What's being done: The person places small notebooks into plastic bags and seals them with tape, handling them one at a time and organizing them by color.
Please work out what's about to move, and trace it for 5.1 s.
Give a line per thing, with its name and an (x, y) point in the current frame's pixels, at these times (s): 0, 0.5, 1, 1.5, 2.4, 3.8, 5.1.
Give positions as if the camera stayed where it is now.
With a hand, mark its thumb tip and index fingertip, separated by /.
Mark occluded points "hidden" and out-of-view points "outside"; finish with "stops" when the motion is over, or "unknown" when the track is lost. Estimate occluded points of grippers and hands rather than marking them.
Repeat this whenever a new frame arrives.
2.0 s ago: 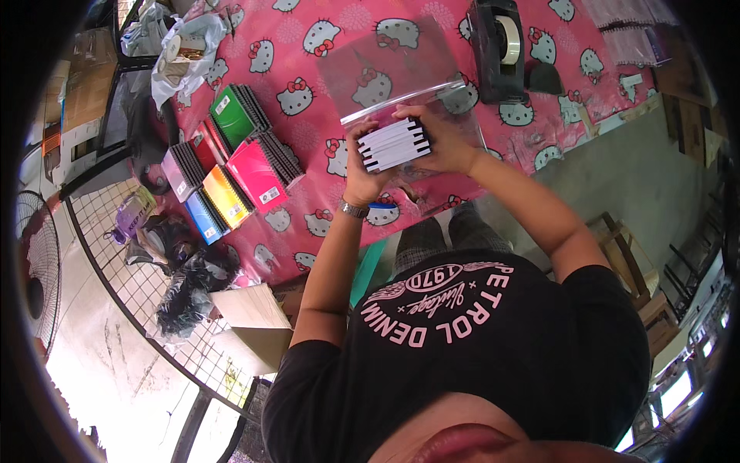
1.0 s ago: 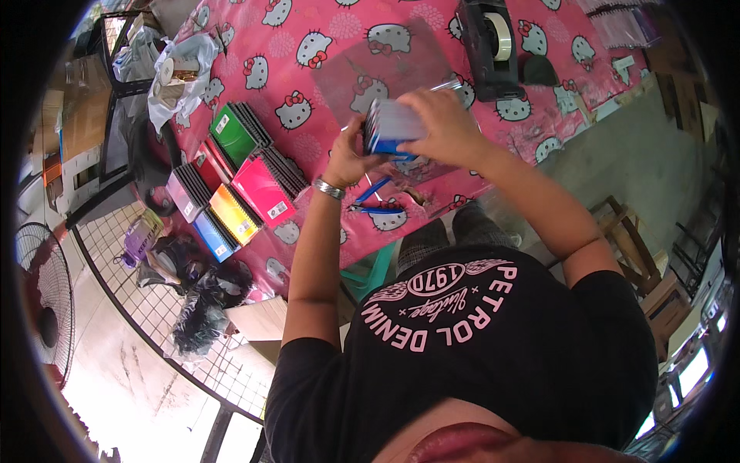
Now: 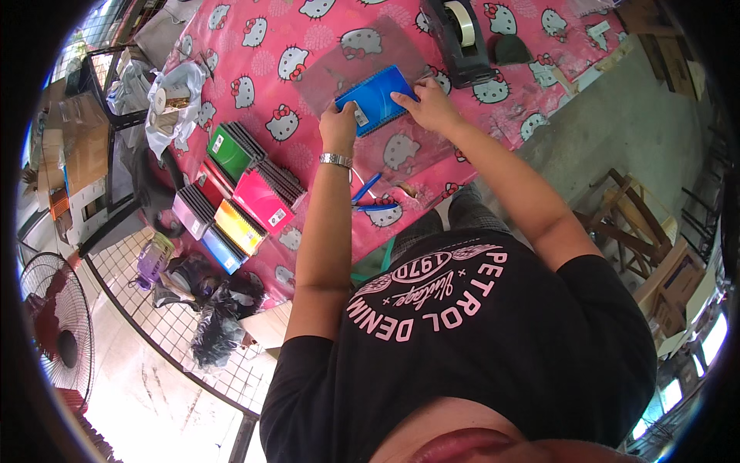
clear plastic wrapper: (393, 130) (393, 130) (393, 130) (397, 129) (397, 130) (394, 117) (381, 93)
left hand: (352, 106)/(346, 104) (348, 103)/(328, 96) (361, 74)/(358, 77) (362, 179)/(350, 173) (373, 166)/(359, 147) (417, 142)/(399, 112) (358, 107)/(351, 87)
right hand: (392, 99)/(412, 93) (395, 73)/(403, 81) (374, 120)/(370, 122) (393, 169)/(390, 161) (385, 166)/(378, 158) (438, 81)/(403, 64) (388, 113)/(381, 106)

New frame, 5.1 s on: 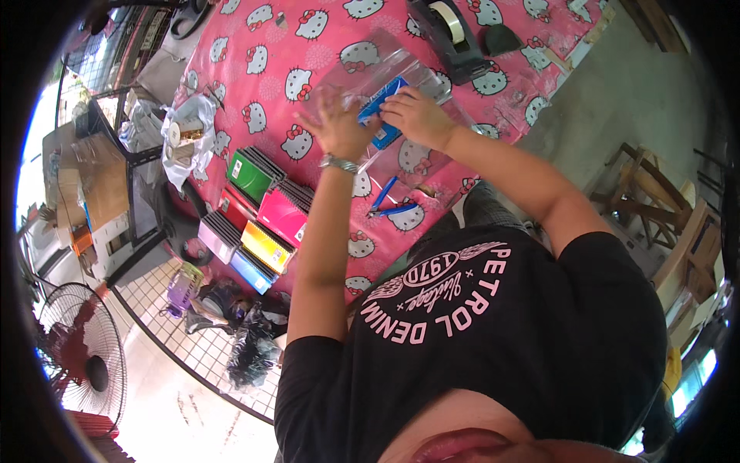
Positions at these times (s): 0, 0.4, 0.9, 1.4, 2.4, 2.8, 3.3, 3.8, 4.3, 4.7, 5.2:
stack of small spiral notebooks with blue cover: (384, 112) (386, 111) (389, 104) (377, 109) (378, 112) (382, 113) (399, 136) (403, 161) (406, 164) (400, 164) (404, 147)
clear plastic wrapper: (384, 102) (388, 106) (393, 100) (382, 104) (378, 112) (382, 113) (399, 137) (399, 156) (403, 160) (397, 160) (404, 148)
left hand: (365, 119)/(355, 101) (371, 139)/(355, 116) (376, 118)/(374, 116) (379, 126)/(371, 111) (391, 138)/(383, 114) (398, 148)/(385, 127) (383, 165)/(375, 144) (380, 159)/(380, 145) (393, 182)/(396, 164) (396, 170)/(388, 164) (391, 161)/(380, 151)
right hand: (394, 121)/(386, 115) (391, 125)/(384, 117) (395, 167)/(385, 133) (443, 98)/(443, 83) (395, 116)/(401, 107) (399, 106)/(390, 83) (379, 103)/(411, 117) (408, 143)/(395, 133) (432, 164)/(416, 157) (405, 160)/(409, 151) (466, 56)/(469, 61)

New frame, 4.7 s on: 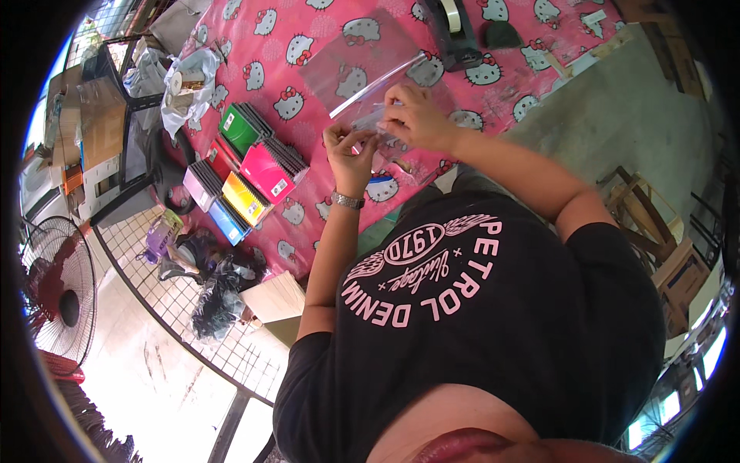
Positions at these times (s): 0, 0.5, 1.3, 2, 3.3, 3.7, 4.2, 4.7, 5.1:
stack of small spiral notebooks with blue cover: (382, 134) (389, 120) (388, 120) (381, 126) (390, 125) (394, 133) (381, 124) (394, 120) (391, 123)
clear plastic wrapper: (379, 130) (389, 120) (388, 120) (381, 126) (390, 122) (394, 131) (381, 124) (394, 120) (391, 123)
left hand: (377, 139)/(370, 133) (374, 130)/(365, 120) (370, 124)/(368, 113) (383, 148)/(364, 114) (372, 120)/(374, 107) (386, 154)/(386, 125) (382, 133)/(374, 128) (382, 129)/(368, 116) (378, 126)/(371, 114)
right hand: (385, 130)/(392, 123) (466, 45)/(469, 51) (383, 117)/(393, 96) (417, 136)/(393, 96) (396, 118)/(395, 109) (418, 141)/(403, 125) (393, 122)/(399, 117) (466, 54)/(465, 54) (413, 90)/(417, 93)

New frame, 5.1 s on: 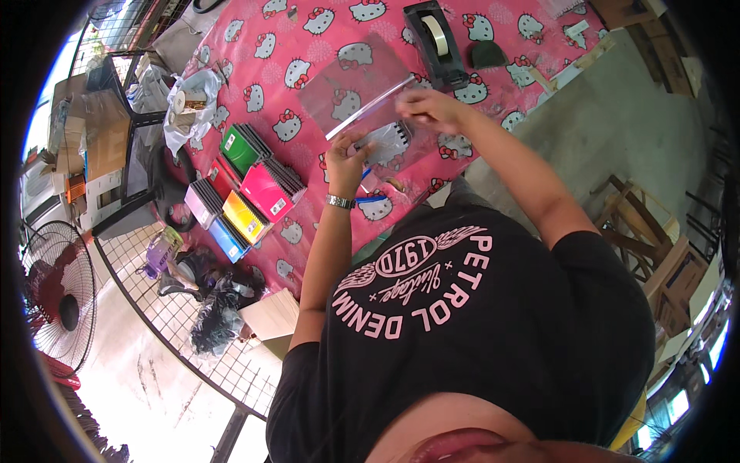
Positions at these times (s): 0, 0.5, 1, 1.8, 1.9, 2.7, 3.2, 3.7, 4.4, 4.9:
stack of small spiral notebooks with blue cover: (385, 142) (386, 142) (381, 137) outside outside hidden hidden hidden hidden hidden
clear plastic wrapper: (385, 142) (386, 142) (381, 137) outside outside hidden hidden hidden hidden hidden
purple spiral notebook: (199, 205) (199, 205) (199, 205) (199, 205) (199, 205) (199, 205) (205, 195) (195, 222) (279, 226) (310, 230)
red spiral notebook: (220, 179) (220, 179) (220, 179) (220, 179) (220, 179) (220, 179) (227, 172) (188, 187) (280, 236) (339, 241)
green spiral notebook: (238, 150) (238, 150) (238, 150) (238, 150) (238, 150) (238, 150) (238, 150) (238, 150) (248, 195) (320, 245)
left hand: (372, 146)/(366, 134) (372, 148)/(365, 130) (384, 157)/(369, 126) (402, 153)/(390, 133) (388, 165)/(378, 149) (198, 225)/(198, 226) (209, 201)/(206, 201) (195, 233)/(197, 220) (250, 247)/(263, 223) (304, 255)/(310, 241)
right hand: (405, 110)/(410, 113) (389, 120)/(399, 109) (384, 152)/(379, 117) outside/(610, 5) outside (237, 169)/(235, 161) (226, 155)/(232, 146) (193, 188)/(194, 171) (237, 193)/(232, 198) (282, 182)/(261, 196)

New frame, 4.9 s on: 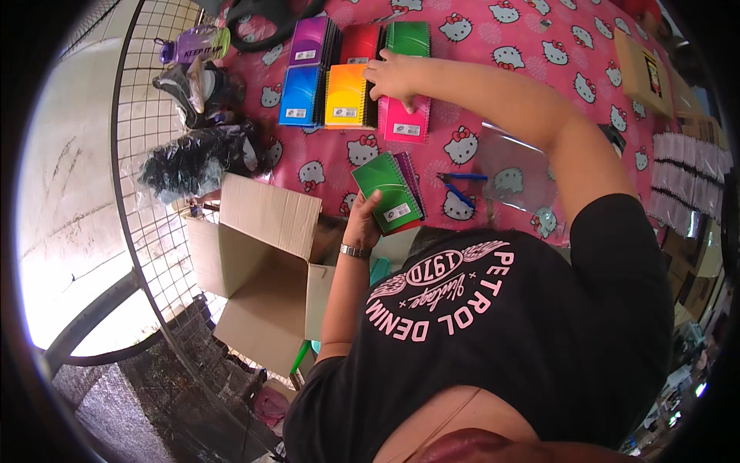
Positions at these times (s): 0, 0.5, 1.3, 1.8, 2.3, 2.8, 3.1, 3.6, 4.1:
red spiral notebook: (414, 206) (363, 197) hidden hidden hidden hidden hidden hidden hidden
green spiral notebook: (387, 192) (381, 174) (401, 177) (425, 188) (423, 195) (447, 163) hidden hidden hidden
pink spiral notebook: (405, 113) (379, 107) (374, 190) (412, 202) (408, 206) (431, 233) hidden hidden hidden
yellow spiral notebook: (346, 95) (346, 95) (352, 105) (387, 201) (376, 205) (407, 228) hidden hidden hidden
blue spiral notebook: (299, 96) (299, 96) (299, 96) (299, 96) (299, 107) (411, 171) (493, 167) hidden hidden
left hand: (376, 189)/(385, 181) (360, 173)/(364, 163) (363, 182)/(368, 173) (341, 180)/(372, 168) (330, 192)/(374, 183) (390, 183)/(409, 175) (490, 177)/(485, 150) (501, 174)/(504, 134) (493, 174)/(498, 136)
right hand: (414, 110)/(378, 99) (396, 92)/(368, 87) (351, 98)/(329, 97) (368, 191)/(351, 196) (289, 95)/(278, 100) (397, 209)/(388, 195) (499, 183)/(522, 134) (507, 171)/(526, 142) (517, 185)/(525, 134)

